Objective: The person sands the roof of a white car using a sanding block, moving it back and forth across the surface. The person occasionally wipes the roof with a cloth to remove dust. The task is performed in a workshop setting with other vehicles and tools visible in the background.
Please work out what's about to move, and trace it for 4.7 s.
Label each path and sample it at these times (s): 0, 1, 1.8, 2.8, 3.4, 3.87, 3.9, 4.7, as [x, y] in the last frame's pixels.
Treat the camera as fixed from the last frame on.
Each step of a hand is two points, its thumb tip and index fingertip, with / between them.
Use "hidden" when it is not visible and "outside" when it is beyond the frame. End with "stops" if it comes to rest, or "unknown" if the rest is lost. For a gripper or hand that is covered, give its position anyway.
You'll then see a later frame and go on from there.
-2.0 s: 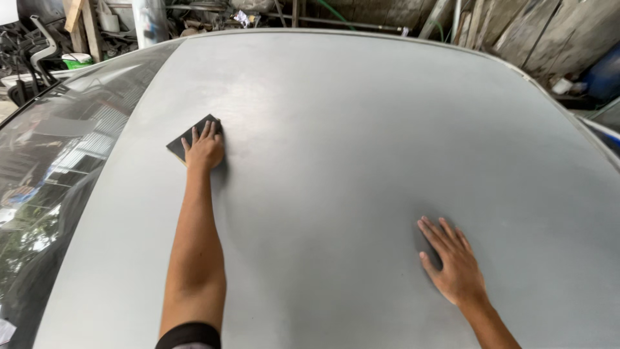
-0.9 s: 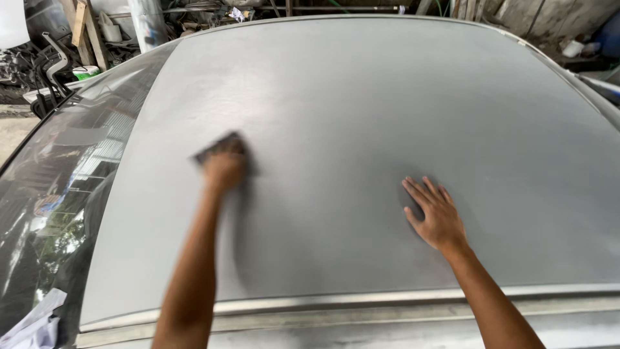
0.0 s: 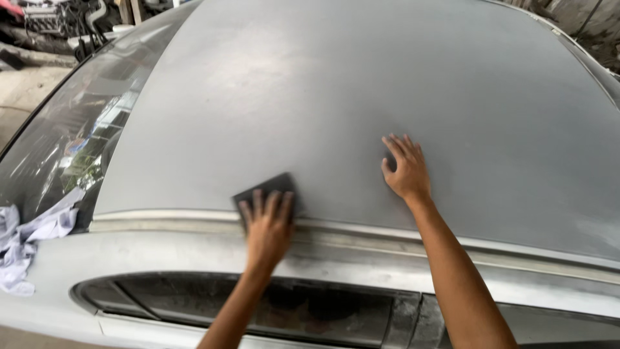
black sandpaper sanding block: [264, 203] [307, 205] [291, 219] [228, 195] [211, 191] [217, 190] [222, 190] [150, 193]
left hand: [290, 221]/[284, 192] [302, 229]/[302, 197] [218, 220]/[220, 211] [205, 244]/[199, 231] [205, 246]/[200, 232] [207, 245]/[204, 232] [207, 245]/[204, 232] [214, 248]/[211, 238]
right hand: [385, 160]/[383, 138] [309, 233]/[317, 207] [311, 244]/[279, 225] [243, 205]/[217, 218] [234, 213]/[208, 220] [234, 213]/[210, 220] [233, 213]/[209, 220] [185, 220]/[154, 221]

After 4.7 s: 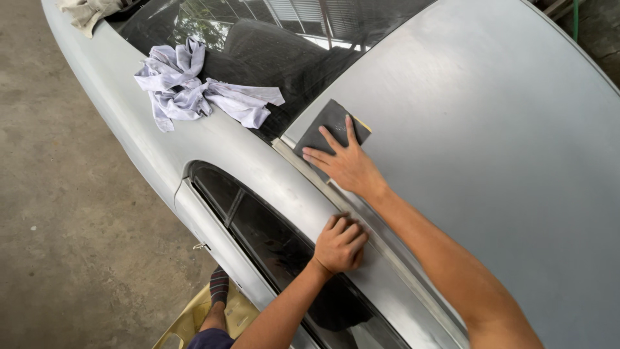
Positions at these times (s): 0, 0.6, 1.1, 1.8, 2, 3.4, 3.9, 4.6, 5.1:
black sandpaper sanding block: [332, 139] [357, 159] [340, 143] [364, 165] [341, 144] [324, 129] [324, 128] [318, 125] [329, 133]
left hand: [359, 242]/[365, 234] [361, 244]/[367, 236] [362, 243]/[368, 235] [361, 241]/[367, 232] [360, 241]/[367, 232] [352, 228]/[365, 215] stops
right hand: [339, 185]/[317, 164] [338, 189]/[317, 165] [331, 180]/[308, 157] [349, 200]/[327, 175] [341, 188]/[318, 164] [328, 175]/[306, 153] [323, 174]/[301, 149] [316, 168]/[295, 143] [319, 168]/[299, 146]

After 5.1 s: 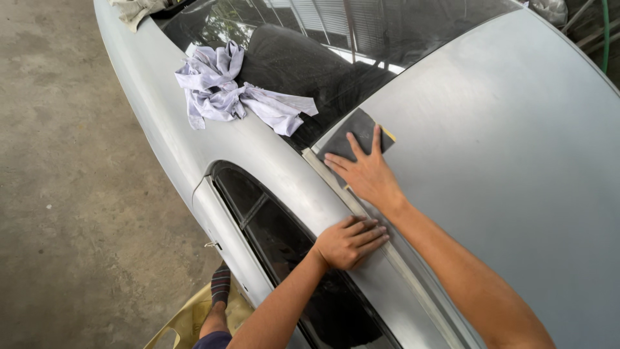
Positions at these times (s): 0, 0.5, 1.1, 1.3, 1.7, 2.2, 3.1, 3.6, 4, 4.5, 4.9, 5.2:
black sandpaper sanding block: [356, 145] [353, 145] [427, 227] [407, 200] [450, 257] [455, 265] [462, 279] [452, 264] [483, 304] [484, 305] [482, 311] [421, 224]
left hand: [370, 247]/[385, 234] [370, 248]/[384, 235] [360, 239]/[368, 229] [358, 231]/[364, 224] [356, 219]/[357, 221] [348, 218]/[356, 219] [356, 230]/[363, 231] [349, 222]/[356, 224] [349, 220]/[357, 220] [351, 224]/[358, 226] [354, 229]/[362, 230] [355, 233]/[364, 231]
right hand: [341, 179]/[323, 155] [354, 189]/[333, 166] [401, 251]/[384, 226] [393, 239]/[378, 216] [423, 282]/[406, 254] [430, 289]/[412, 265] [438, 303]/[421, 277] [437, 292]/[414, 270] [453, 318]/[432, 294] [450, 318]/[429, 290] [451, 321]/[429, 295] [415, 269]/[394, 247]

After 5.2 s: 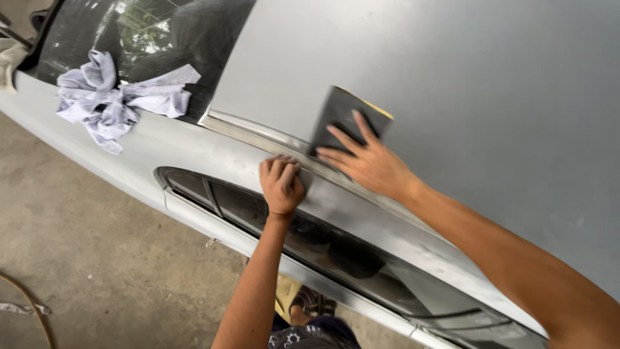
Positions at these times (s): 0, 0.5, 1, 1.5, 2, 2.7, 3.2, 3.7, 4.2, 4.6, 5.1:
black sandpaper sanding block: [350, 129] [330, 121] [323, 119] [301, 109] [310, 111] [360, 132] [417, 156] [449, 176] [460, 188] [426, 168] [455, 187]
left hand: [292, 170]/[298, 164] [300, 173]/[302, 168] [305, 173]/[304, 171] [305, 175]/[304, 169] [304, 170]/[304, 168] [299, 168]/[301, 163] [288, 163]/[294, 155] [359, 195]/[371, 187] [376, 209]/[385, 201] [373, 204]/[383, 200] [370, 201]/[379, 200]
right hand: [366, 173]/[336, 164] [327, 163]/[306, 147] [307, 155]/[282, 139] [305, 152]/[284, 136] [317, 152]/[293, 139] [350, 165]/[323, 151] [408, 188]/[378, 175] [442, 206]/[411, 191] [448, 219]/[423, 202] [436, 204]/[408, 193] [469, 218]/[438, 209]

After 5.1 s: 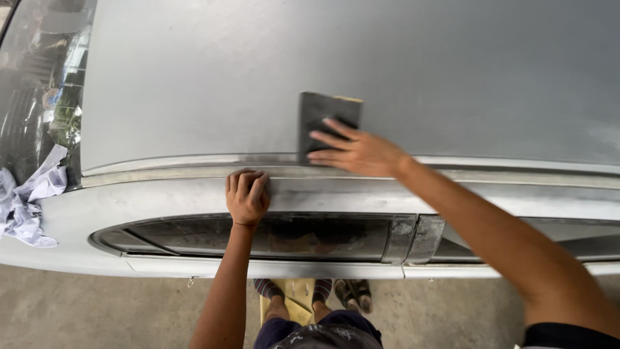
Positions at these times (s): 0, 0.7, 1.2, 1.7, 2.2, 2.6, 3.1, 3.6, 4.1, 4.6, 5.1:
black sandpaper sanding block: [329, 131] [427, 133] [399, 132] [340, 131] [316, 135] [312, 133] [312, 133] [331, 124] [329, 120] [317, 120] [252, 106]
left hand: [259, 181]/[266, 175] [255, 182]/[263, 177] [250, 181]/[260, 176] [252, 183]/[260, 177] [260, 187]/[267, 179] [262, 186]/[267, 177] [266, 186]/[272, 177] [278, 177]/[284, 169] [296, 147]/[315, 141] [328, 133]/[305, 109] [256, 128]/[266, 107]
right hand: [359, 150]/[326, 156] [428, 159]/[389, 162] [411, 146]/[371, 157] [363, 164]/[336, 161] [345, 161]/[313, 161] [350, 160]/[318, 162] [341, 164]/[309, 161] [344, 153]/[309, 152] [339, 159]/[311, 147] [310, 160]/[302, 147] [286, 210]/[274, 208]

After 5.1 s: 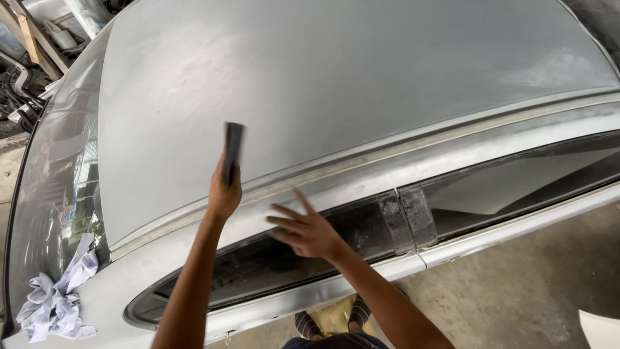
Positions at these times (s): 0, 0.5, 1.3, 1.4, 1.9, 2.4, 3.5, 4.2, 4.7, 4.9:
black sandpaper sanding block: [232, 153] [269, 157] [307, 148] [327, 140] [322, 143] [314, 150] [374, 134] [291, 157] [268, 164] [259, 167]
left hand: [240, 169]/[243, 151] [259, 163]/[296, 176] [301, 179]/[329, 171] [308, 170]/[334, 165] [313, 176]/[344, 169] [322, 177]/[352, 168] [352, 166]/[373, 159] [297, 183]/[326, 176] [261, 191]/[288, 188] [259, 192]/[292, 188]
right hand: [282, 226]/[271, 226] [367, 166]/[353, 160] [378, 177]/[367, 166] [380, 177]/[369, 167] [437, 157]/[426, 154] [435, 162]/[423, 159] [432, 164]/[423, 161] [435, 165]/[423, 159] [440, 162]/[429, 159] [441, 163]/[430, 158]

